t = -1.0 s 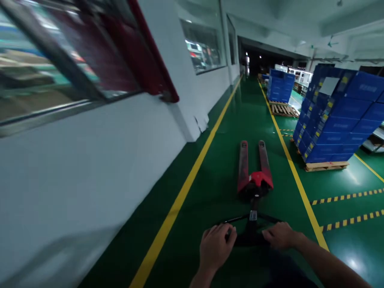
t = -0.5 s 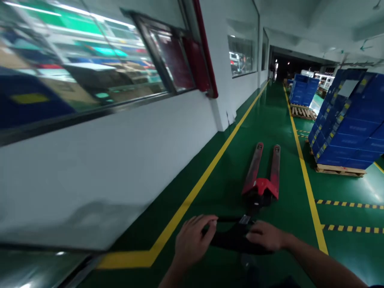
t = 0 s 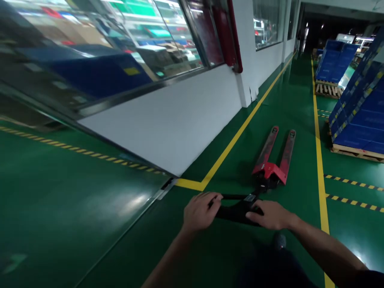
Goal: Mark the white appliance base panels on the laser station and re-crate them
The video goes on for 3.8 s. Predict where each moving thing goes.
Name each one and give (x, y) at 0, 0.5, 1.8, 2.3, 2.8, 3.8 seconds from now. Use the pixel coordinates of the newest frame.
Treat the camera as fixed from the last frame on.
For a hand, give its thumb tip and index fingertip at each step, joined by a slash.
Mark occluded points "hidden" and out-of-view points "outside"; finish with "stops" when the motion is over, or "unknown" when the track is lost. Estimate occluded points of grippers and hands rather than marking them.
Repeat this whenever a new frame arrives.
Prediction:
red pallet jack with black handle: (270, 173) (214, 264) (272, 283) (254, 284) (150, 284) (202, 160)
left hand: (219, 196)/(222, 199) (173, 260)/(173, 271) unknown
right hand: (243, 217)/(250, 211) outside outside outside (177, 228)/(201, 230) (187, 119)/(198, 128)

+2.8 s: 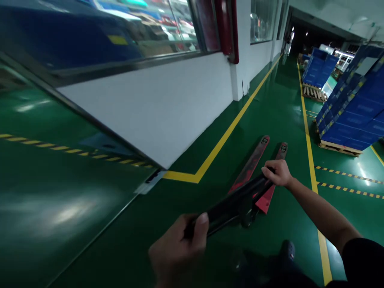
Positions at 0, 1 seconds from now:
red pallet jack with black handle: (251, 202) (236, 138)
right hand: (262, 168)/(270, 175) (222, 100)/(228, 110)

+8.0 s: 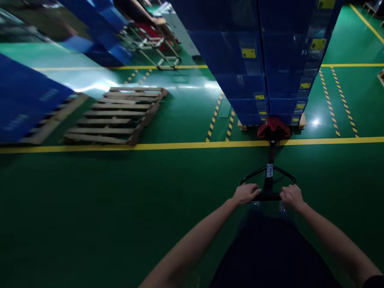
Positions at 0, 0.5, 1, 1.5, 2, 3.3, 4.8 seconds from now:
red pallet jack with black handle: (274, 130) (267, 126) (263, 126) (264, 127) (258, 128) (267, 131) (258, 131)
left hand: (261, 188)/(258, 191) (269, 216)/(262, 213) (267, 202)/(262, 195) (269, 189)/(262, 182) (267, 202)/(264, 196) (260, 215)/(263, 210) unknown
right hand: (282, 189)/(284, 193) (272, 208)/(275, 208) (272, 203)/(276, 199) (276, 190)/(278, 187) (279, 198)/(277, 194) (275, 215)/(276, 210) (267, 199)/(268, 200)

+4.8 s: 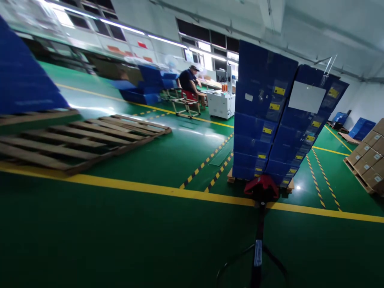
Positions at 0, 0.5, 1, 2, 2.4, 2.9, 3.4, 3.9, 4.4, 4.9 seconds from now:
red pallet jack with black handle: (262, 190) (261, 191) (265, 192) (260, 194) (257, 190) (252, 191) (258, 193) (261, 194) (259, 191) (260, 190)
right hand: outside (276, 241)/(275, 237) outside (272, 255)/(272, 251) outside (272, 241)/(272, 241) outside (268, 257)/(271, 250) outside outside

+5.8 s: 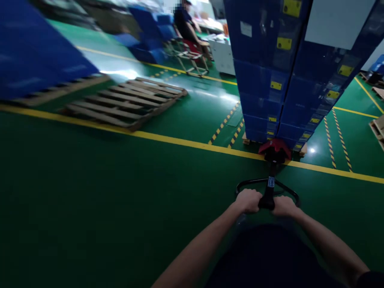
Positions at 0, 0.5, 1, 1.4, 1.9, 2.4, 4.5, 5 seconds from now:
red pallet jack with black handle: (275, 151) (300, 149) (317, 154) (329, 152) (335, 143) (348, 154) outside (382, 124)
wooden pallet stacked with blue crates: (291, 70) (312, 70) (327, 79) (353, 74) (364, 72) (372, 71) outside outside
left hand: (256, 207)/(256, 204) (297, 204)/(295, 201) (318, 208)/(314, 205) (336, 204)/(332, 203) (356, 186)/(353, 186) (367, 192)/(361, 190) outside outside
right hand: (272, 211)/(273, 208) (310, 201)/(308, 198) (329, 204)/(323, 198) (345, 199)/(338, 194) (358, 181)/(348, 178) unknown

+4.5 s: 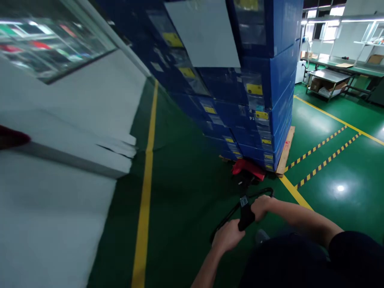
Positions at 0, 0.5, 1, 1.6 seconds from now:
red pallet jack with black handle: (247, 172) (277, 150) (268, 160) (261, 147)
wooden pallet stacked with blue crates: (240, 84) (266, 79) (249, 81) (240, 65)
left hand: (241, 232)/(241, 232) (277, 190)/(275, 193) (281, 210)/(277, 210) (219, 154)/(221, 161)
right hand: (257, 221)/(258, 214) (284, 185)/(282, 182) (289, 204)/(285, 197) (251, 133)/(255, 134)

